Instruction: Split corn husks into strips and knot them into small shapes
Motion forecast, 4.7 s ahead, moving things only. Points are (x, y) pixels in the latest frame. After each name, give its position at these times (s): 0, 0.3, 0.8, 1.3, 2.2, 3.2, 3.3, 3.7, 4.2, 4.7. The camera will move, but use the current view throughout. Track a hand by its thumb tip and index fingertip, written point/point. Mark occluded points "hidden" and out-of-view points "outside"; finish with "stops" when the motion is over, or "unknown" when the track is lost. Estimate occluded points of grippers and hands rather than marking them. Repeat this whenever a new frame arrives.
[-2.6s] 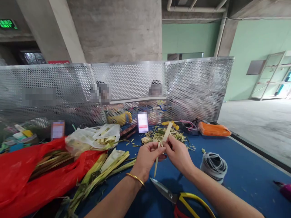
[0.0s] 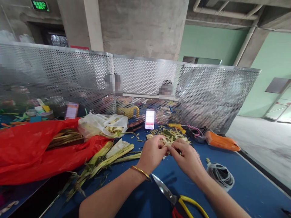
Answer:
pale knotted corn husk strip: (165, 146) (168, 147) (174, 157) (176, 155) (167, 151) (163, 145) (162, 146) (162, 142) (158, 141) (164, 146)
left hand: (166, 149)/(169, 140) (167, 151)/(167, 136) (172, 162)/(174, 146) (178, 157)/(177, 155) (172, 146)/(171, 150) (168, 143)/(171, 142) (167, 142)/(170, 140) (166, 140)/(168, 137) (167, 139)/(165, 140) (166, 138)/(169, 143)
right hand: (169, 146)/(173, 157) (168, 147)/(171, 148) (180, 135)/(182, 143) (187, 132)/(187, 139) (177, 149)/(178, 158) (164, 160)/(160, 163) (164, 164)/(159, 168) (174, 147)/(170, 137) (172, 146)/(172, 153) (173, 148)/(172, 149)

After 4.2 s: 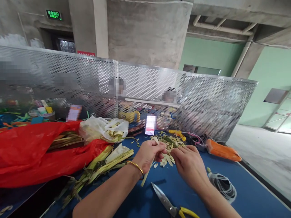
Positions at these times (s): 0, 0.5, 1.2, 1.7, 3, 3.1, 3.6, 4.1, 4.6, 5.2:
pale knotted corn husk strip: (159, 147) (165, 153) (167, 154) (166, 156) (162, 154) (162, 154) (165, 150) (168, 154) (168, 158) (172, 163)
left hand: (168, 146)/(166, 146) (168, 144)/(170, 149) (173, 151)/(170, 158) (174, 156)/(170, 160) (168, 149)/(166, 152) (167, 148)/(166, 152) (165, 145)/(168, 150) (174, 154)/(170, 160) (174, 168)/(174, 173) (178, 171)/(177, 176)
right hand: (173, 153)/(173, 160) (174, 154)/(173, 156) (175, 151)/(175, 155) (177, 150)/(176, 155) (163, 157)/(167, 164) (165, 154)/(167, 163) (169, 157)/(170, 164) (170, 149)/(172, 157) (167, 155)/(167, 162) (172, 151)/(172, 155)

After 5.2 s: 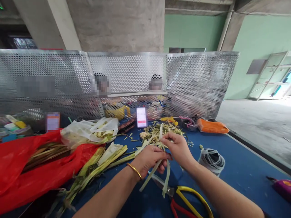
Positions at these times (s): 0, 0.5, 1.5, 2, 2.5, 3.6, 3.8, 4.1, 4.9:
pale knotted corn husk strip: (164, 150) (160, 149) (154, 143) (156, 145) (153, 141) (154, 141) (153, 140) (153, 142) (157, 145)
left hand: (170, 157)/(170, 161) (164, 148)/(165, 151) (160, 140)/(160, 139) (162, 142)/(161, 147) (155, 135)/(156, 137) (157, 136)/(157, 142) (153, 132)/(156, 137) (157, 137)/(156, 141) (162, 147)/(161, 152)
right hand: (162, 138)/(163, 143) (165, 142)/(168, 148) (156, 153)/(151, 153) (164, 138)/(163, 142) (158, 148)/(160, 153) (155, 148)/(158, 155) (158, 146)/(160, 154) (156, 150)/(157, 157) (163, 141)/(162, 147)

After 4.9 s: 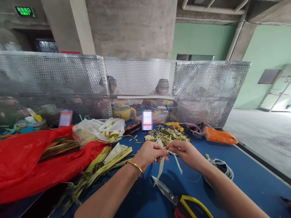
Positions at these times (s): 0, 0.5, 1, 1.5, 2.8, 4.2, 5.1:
pale knotted corn husk strip: (163, 150) (166, 154) (155, 182) (154, 180) (153, 178) (152, 181) (140, 173)
left hand: (168, 152)/(167, 158) (170, 162)/(172, 169) (152, 166)/(160, 172) (158, 176)/(160, 174) (151, 171)/(157, 171) (153, 172)/(156, 173) (138, 161)/(138, 163)
right hand: (169, 147)/(167, 152) (165, 148)/(167, 155) (180, 168)/(176, 167) (160, 194)/(165, 202) (160, 194)/(166, 204) (158, 198)/(166, 209) (159, 204)/outside

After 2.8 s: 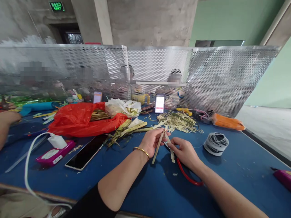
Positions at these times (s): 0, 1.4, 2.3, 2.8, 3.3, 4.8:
pale knotted corn husk strip: (165, 134) (164, 136) (156, 129) (166, 134) (169, 135) (172, 140)
left hand: (163, 129)/(167, 131) (165, 130)/(167, 131) (155, 123)/(154, 125) (169, 131)/(169, 133) (169, 131)/(170, 134) (173, 133)/(174, 143)
right hand: (168, 143)/(172, 150) (167, 145)/(172, 152) (168, 144)/(174, 155) (169, 142)/(169, 142) (171, 139)/(173, 145) (176, 138)/(175, 135)

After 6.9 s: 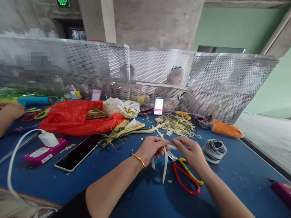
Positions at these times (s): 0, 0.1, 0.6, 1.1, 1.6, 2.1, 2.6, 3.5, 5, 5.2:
pale knotted corn husk strip: (165, 147) (168, 148) (169, 149) (159, 143) (162, 144) (167, 145) (164, 140) (172, 148) (168, 144) (168, 142)
left hand: (171, 141)/(170, 147) (176, 147)/(174, 153) (171, 145)/(172, 152) (159, 134)/(164, 137) (165, 139)/(169, 141) (164, 140)/(169, 141) (166, 139)/(164, 138) (176, 149)/(175, 152) (170, 142)/(168, 145) (170, 142)/(168, 144)
right hand: (174, 141)/(171, 144) (174, 140)/(172, 147) (178, 143)/(178, 146) (163, 154)/(164, 159) (160, 158)/(157, 160) (171, 141)/(172, 147) (168, 145)/(169, 147) (174, 141)/(177, 150) (176, 143)/(173, 149) (175, 144)/(177, 155)

